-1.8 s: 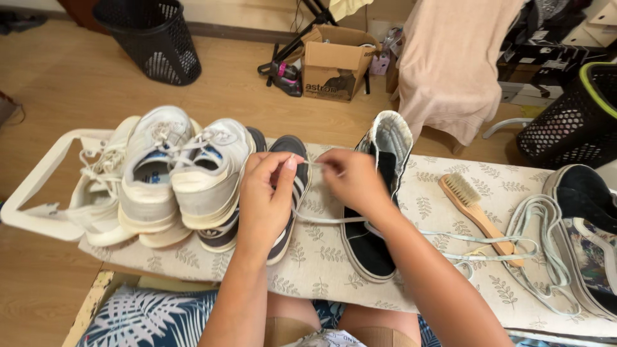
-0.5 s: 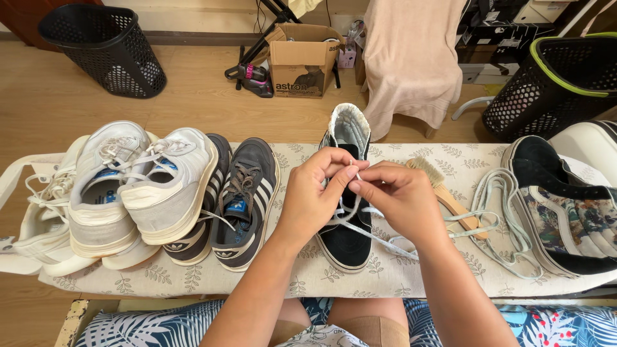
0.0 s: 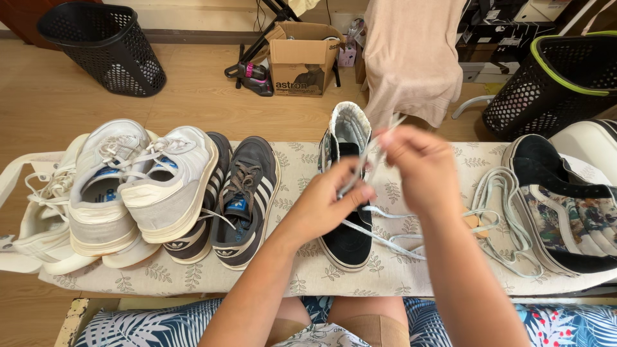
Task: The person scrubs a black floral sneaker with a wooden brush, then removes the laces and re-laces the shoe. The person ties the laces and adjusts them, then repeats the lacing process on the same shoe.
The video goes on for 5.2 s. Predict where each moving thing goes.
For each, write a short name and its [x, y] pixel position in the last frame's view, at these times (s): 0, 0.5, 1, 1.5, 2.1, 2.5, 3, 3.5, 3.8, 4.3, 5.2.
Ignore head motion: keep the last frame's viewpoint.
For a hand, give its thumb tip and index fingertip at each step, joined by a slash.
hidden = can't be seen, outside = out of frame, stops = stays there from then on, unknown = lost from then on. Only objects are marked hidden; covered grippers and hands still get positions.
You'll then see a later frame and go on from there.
pale blue-white shoelace: [366, 188] [379, 184] [377, 198] [364, 202] [357, 197] [381, 188] [375, 181] [377, 208] [378, 208] [385, 212] [385, 215]
left hand: [368, 192]/[367, 169] [363, 195]/[366, 189] [366, 180]/[367, 185] [356, 182]/[362, 178] [363, 251]/[334, 168] [362, 257]/[346, 177] [377, 202]/[364, 157] [356, 170]/[360, 179] [356, 166]/[356, 175] [355, 169]/[356, 176] [357, 173]/[357, 182]
right hand: [383, 138]/[379, 134] [543, 83]/[534, 95] [382, 176]/[380, 173] [361, 216]/[360, 211] [369, 162]/[365, 167] [459, 76]/[454, 83] [401, 117]/[395, 122] [395, 165]/[396, 164] [407, 188]/[409, 175] [373, 268]/[372, 257] [356, 265]/[360, 255]

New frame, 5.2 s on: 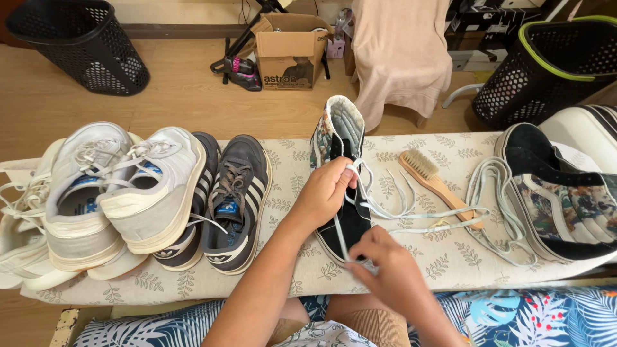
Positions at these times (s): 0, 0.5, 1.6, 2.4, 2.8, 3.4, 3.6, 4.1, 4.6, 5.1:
pale blue-white shoelace: [381, 212] [379, 207] [360, 182] [378, 190] [381, 193] [358, 161] [358, 136] [370, 183] [366, 186] [365, 187]
left hand: [351, 170]/[351, 180] [356, 161]/[354, 165] [387, 221]/[430, 201] [370, 202]/[372, 181] [357, 188]/[357, 195] [340, 96]/[347, 102] [357, 58]/[367, 59] [350, 204]/[343, 195] [344, 220]/[341, 212] [336, 216]/[335, 212]
right hand: [353, 263]/[356, 253] [337, 249]/[339, 246] [345, 251]/[349, 242] [414, 176]/[408, 169] [335, 263]/[337, 253] [333, 263]/[332, 249] [332, 263]/[334, 251] [371, 206]/[368, 199] [367, 203]/[363, 212] [367, 206]/[360, 212]

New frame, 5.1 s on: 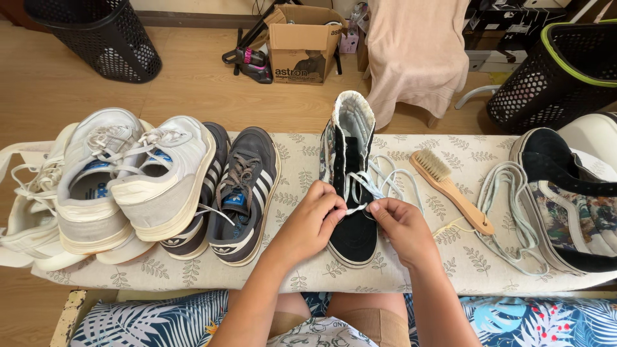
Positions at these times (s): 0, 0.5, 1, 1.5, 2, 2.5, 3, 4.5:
left hand: [343, 213]/[342, 209] [354, 207]/[349, 204] [355, 205]/[358, 201] [360, 205]/[362, 200] [360, 198]/[356, 202] [353, 192]/[348, 198] [363, 201]/[357, 200] [351, 207]/[351, 200]
right hand: [374, 205]/[366, 210] [365, 206]/[364, 212] [366, 210]/[371, 208] [382, 203]/[376, 207] [376, 204]/[371, 208] [370, 208]/[369, 199] [374, 205]/[383, 203] [364, 207]/[371, 206]

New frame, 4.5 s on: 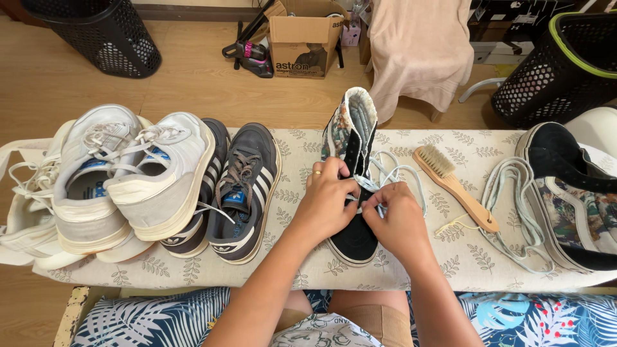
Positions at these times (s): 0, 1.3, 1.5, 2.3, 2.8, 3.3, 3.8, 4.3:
black floral high-top sneaker: [351, 175] [354, 176] [353, 175] [351, 179] [350, 198] stops
pale blue-white shoelace: [378, 181] [375, 185] [375, 185] [369, 185] [383, 191] [361, 111] [358, 19] [350, 9]
left hand: [352, 206]/[352, 199] [359, 197]/[356, 198] [359, 196]/[356, 194] [333, 224]/[337, 190] [393, 200]/[387, 171] [337, 100]/[343, 106] outside [308, 76]/[306, 80]
right hand: [366, 206]/[373, 206] [370, 209]/[376, 213] [368, 206]/[368, 209] [379, 197]/[383, 179] [389, 189]/[379, 181] [387, 117]/[374, 113] [377, 13]/[367, 26] outside

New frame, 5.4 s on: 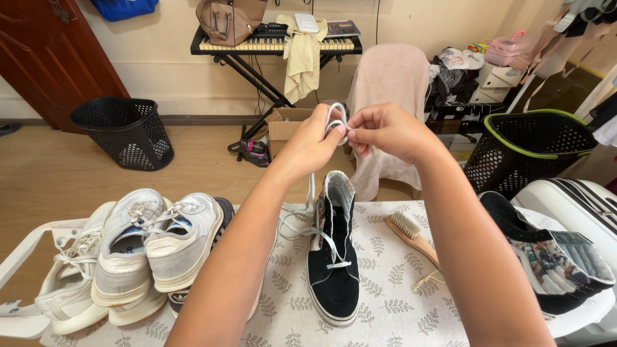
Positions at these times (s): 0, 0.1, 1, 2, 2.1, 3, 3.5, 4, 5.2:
black floral high-top sneaker: [334, 251] [334, 251] [334, 251] [341, 231] [344, 234] [349, 258] [354, 249] stops
pale blue-white shoelace: [316, 178] [316, 180] [327, 204] [347, 213] [349, 223] [448, 244] [403, 274] [488, 213] [403, 236]
left hand: [343, 128]/[337, 118] [338, 132]/[332, 110] [357, 145]/[365, 123] [322, 293]/[306, 242] [330, 293]/[310, 240] [317, 258]/[306, 245] [361, 228]/[365, 216] [478, 192]/[479, 191] outside
right hand: [351, 134]/[347, 133] [352, 136]/[351, 133] [348, 148]/[338, 148] [382, 217]/[374, 192] [382, 226]/[369, 208] [564, 188]/[556, 181] [435, 229]/[430, 195] [506, 204]/[494, 211] outside

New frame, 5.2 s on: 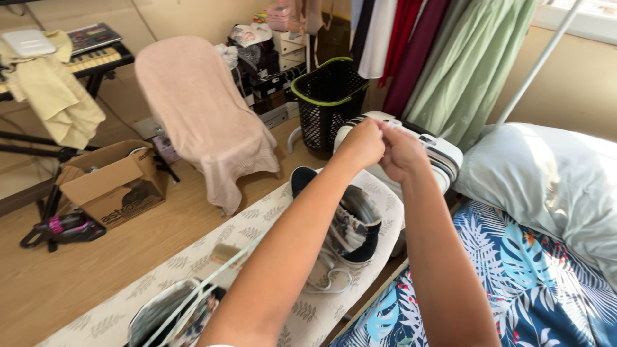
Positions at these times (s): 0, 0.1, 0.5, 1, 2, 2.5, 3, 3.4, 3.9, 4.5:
black floral high-top sneaker: [174, 318] [174, 318] [174, 318] [174, 318] [174, 318] [174, 318] [174, 318] [174, 318] [154, 345] [159, 344]
pale blue-white shoelace: [236, 258] [250, 247] [381, 124] [362, 125] [363, 152] [326, 169] [274, 262] [181, 314] [133, 327] [123, 339]
left hand: [381, 134]/[385, 128] [376, 144]/[378, 137] [371, 141]/[369, 142] [361, 116]/[359, 122] [359, 152]/[355, 160] [308, 170]/[307, 177] [273, 220]/[278, 212] [87, 329]/[99, 318] outside outside
right hand: [384, 123]/[371, 121] [388, 126]/[377, 124] [382, 123]/[372, 126] [379, 120]/[368, 124] [407, 118]/[395, 117] [410, 154]/[402, 159] [284, 213]/[287, 204] [182, 297]/[181, 289] [151, 288]/[159, 280] [136, 295]/[147, 288]

